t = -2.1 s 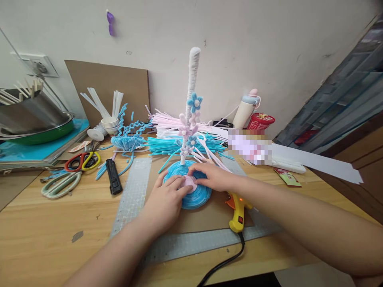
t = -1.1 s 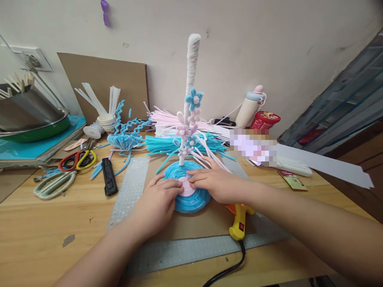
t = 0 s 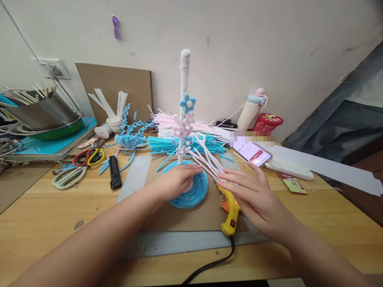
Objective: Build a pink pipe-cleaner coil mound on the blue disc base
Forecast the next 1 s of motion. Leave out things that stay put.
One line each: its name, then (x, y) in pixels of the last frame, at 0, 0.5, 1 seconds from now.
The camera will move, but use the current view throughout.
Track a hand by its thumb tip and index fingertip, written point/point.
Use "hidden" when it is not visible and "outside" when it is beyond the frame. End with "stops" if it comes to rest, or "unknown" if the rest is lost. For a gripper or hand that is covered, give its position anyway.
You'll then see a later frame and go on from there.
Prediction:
bunch of pale pink pipe cleaners: (211, 167) (227, 173) (230, 172)
left hand: (192, 177)/(204, 171) (212, 177)/(218, 163) (213, 179)/(216, 160)
right hand: (240, 194)/(217, 186) (261, 210)/(240, 201) (263, 196)/(243, 189)

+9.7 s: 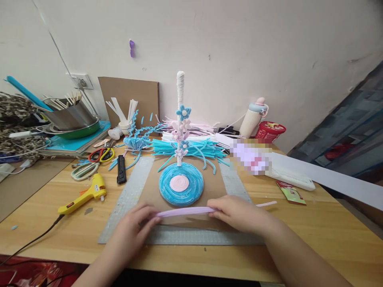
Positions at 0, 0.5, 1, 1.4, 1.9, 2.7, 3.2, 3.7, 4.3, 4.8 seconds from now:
bunch of lilac pipe cleaners: (206, 210) (214, 185) (194, 200) (195, 204) (203, 211) (228, 123) (212, 104) (203, 136) (186, 197) (207, 171)
left hand: (155, 214)/(157, 214) (185, 200)/(187, 183) (190, 203)/(189, 191) (189, 205)/(187, 209) (177, 195)/(172, 195) (158, 172)/(158, 171) (159, 176)/(161, 176) (166, 182)/(166, 173) (181, 192)/(180, 188) (158, 170)/(157, 170)
right hand: (212, 211)/(219, 217) (217, 190)/(218, 195) (203, 206)/(199, 210) (198, 212)/(200, 222) (198, 213)/(197, 225) (224, 125)/(221, 132) (203, 114)/(204, 115) unknown

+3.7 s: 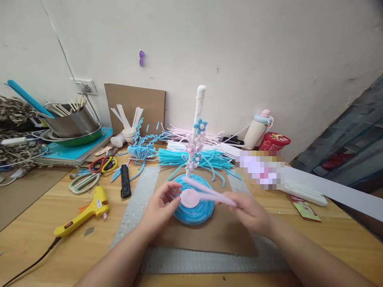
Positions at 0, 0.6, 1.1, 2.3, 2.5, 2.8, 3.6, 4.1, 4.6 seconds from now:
bunch of lilac pipe cleaners: (215, 147) (202, 215) (220, 185) (257, 208) (259, 196) (260, 180) (251, 210) stops
left hand: (181, 198)/(179, 187) (198, 211)/(194, 204) (170, 183)/(167, 183) (202, 214)/(204, 195) (182, 194)/(185, 183) (166, 185)/(168, 179) (186, 197)/(186, 195) (176, 196)/(186, 200) (194, 208)/(194, 213)

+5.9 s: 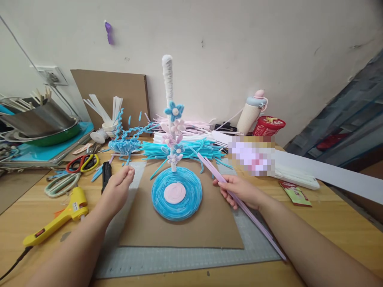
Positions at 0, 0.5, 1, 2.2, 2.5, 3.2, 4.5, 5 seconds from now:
bunch of lilac pipe cleaners: (238, 201) (237, 200) (238, 201) (207, 180) (210, 175) (245, 190) stops
single lilac pipe cleaner: hidden hidden hidden hidden (193, 183) (217, 178) (205, 232) (191, 250)
left hand: (135, 171)/(133, 180) (158, 189)/(167, 175) (183, 221)/(189, 191) (170, 187)/(175, 183) (171, 188)/(175, 186) stops
right hand: (217, 183)/(215, 184) (216, 184)/(214, 185) (216, 182)/(214, 183) (199, 181)/(198, 184) (206, 177)/(204, 179) (183, 183)/(177, 185) (191, 192)/(183, 193) (190, 208)/(185, 195)

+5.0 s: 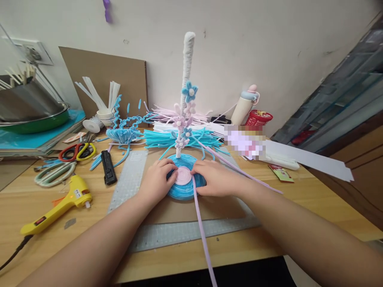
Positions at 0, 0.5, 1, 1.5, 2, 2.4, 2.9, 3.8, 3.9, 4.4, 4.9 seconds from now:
single lilac pipe cleaner: (200, 223) (166, 225) (186, 215) (176, 214) (185, 188) (181, 185) (173, 187) (170, 176) (170, 175) (172, 175) (168, 162)
left hand: (176, 172)/(178, 171) (186, 187)/(180, 172) (189, 196)/(180, 172) (187, 191)/(182, 172) (184, 188)/(182, 174) (176, 186)/(181, 174) (170, 184)/(170, 181) (165, 168)/(165, 170) (164, 168)/(164, 171) (169, 163)/(174, 159) (172, 177)/(172, 179)
right hand: (197, 187)/(191, 177) (188, 186)/(189, 176) (192, 181)/(192, 178) (190, 181)/(193, 178) (190, 181)/(195, 177) (190, 181)/(180, 158) (184, 184)/(178, 164) (183, 184)/(178, 169) stops

